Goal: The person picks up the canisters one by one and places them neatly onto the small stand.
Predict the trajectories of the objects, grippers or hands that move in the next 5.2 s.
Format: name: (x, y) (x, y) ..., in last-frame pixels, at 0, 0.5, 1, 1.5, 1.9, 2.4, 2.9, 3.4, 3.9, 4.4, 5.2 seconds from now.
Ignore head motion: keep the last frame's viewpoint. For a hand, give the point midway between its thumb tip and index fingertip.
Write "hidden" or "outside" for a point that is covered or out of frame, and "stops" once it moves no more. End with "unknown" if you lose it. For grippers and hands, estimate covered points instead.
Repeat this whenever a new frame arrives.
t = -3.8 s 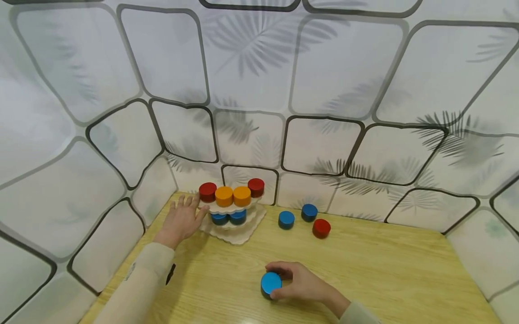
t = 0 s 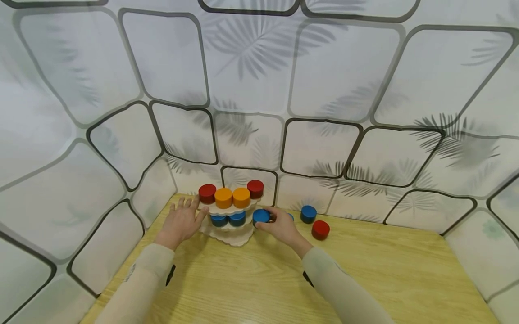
blue round canister: (261, 219) (258, 215) (257, 214) (256, 213) stops
right hand: (259, 216) (255, 212) (255, 212) (254, 209) (253, 209) (255, 211) (254, 209) (255, 211) (267, 211) (280, 212) (285, 217)

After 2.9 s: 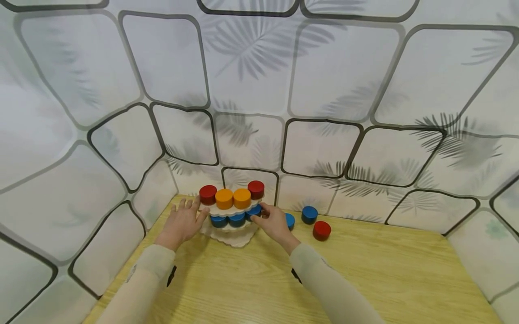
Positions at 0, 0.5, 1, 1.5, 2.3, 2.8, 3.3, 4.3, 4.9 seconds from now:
blue round canister: (289, 221) (289, 221) (289, 221) (289, 221) (289, 221) (286, 222) (285, 222) (278, 227) (261, 234)
right hand: (255, 209) (256, 211) (268, 212) (281, 212) (286, 217) (287, 219) (286, 220) (277, 227) (262, 232)

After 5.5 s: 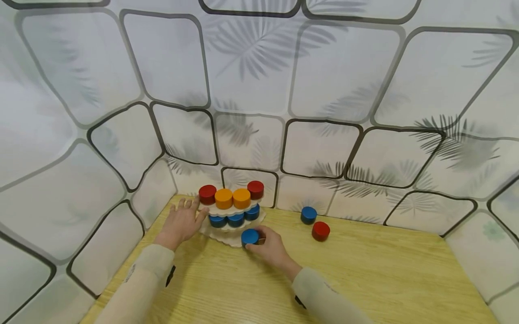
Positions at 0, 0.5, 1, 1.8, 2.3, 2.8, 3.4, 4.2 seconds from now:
blue round canister: (251, 238) (243, 238) (239, 239) (231, 238) (229, 238) stops
right hand: (248, 237) (242, 236) (242, 237) (236, 236) (234, 236) (232, 238) (233, 238) (292, 219)

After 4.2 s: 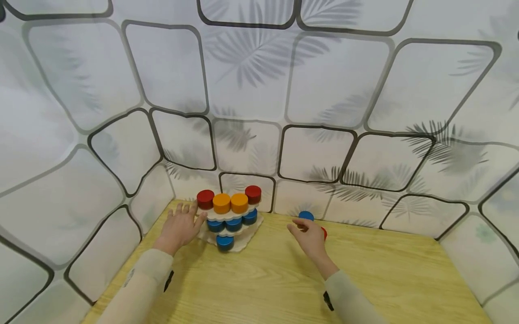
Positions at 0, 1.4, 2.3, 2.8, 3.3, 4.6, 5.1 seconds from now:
red round canister: (324, 233) (318, 238) (318, 237) (306, 239) (285, 244) (249, 247) (240, 247)
right hand: (289, 223) (320, 233) (318, 235) (306, 236) (286, 241) (248, 245) (239, 246)

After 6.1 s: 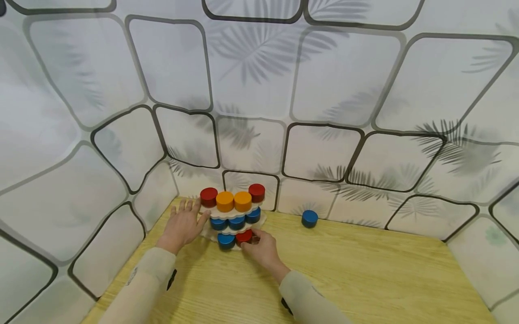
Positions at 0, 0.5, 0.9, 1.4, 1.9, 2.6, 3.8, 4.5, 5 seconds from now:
right hand: (244, 237) (244, 238) (246, 236) (265, 231) (288, 224) (309, 221) (312, 218) (311, 218) (306, 219)

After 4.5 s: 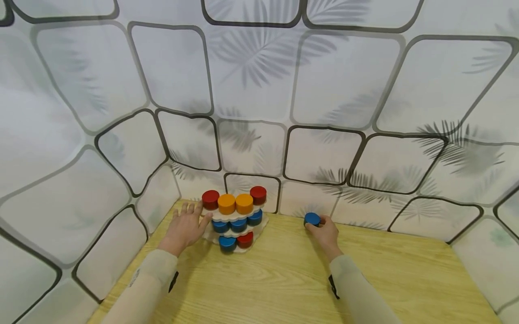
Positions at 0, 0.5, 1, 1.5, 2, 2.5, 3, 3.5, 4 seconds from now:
blue round canister: (312, 221) (306, 221) (297, 223) (287, 225) (276, 228) (267, 230) (263, 229) stops
right hand: (313, 220) (307, 221) (298, 222) (287, 225) (275, 228) (267, 230) (262, 229) stops

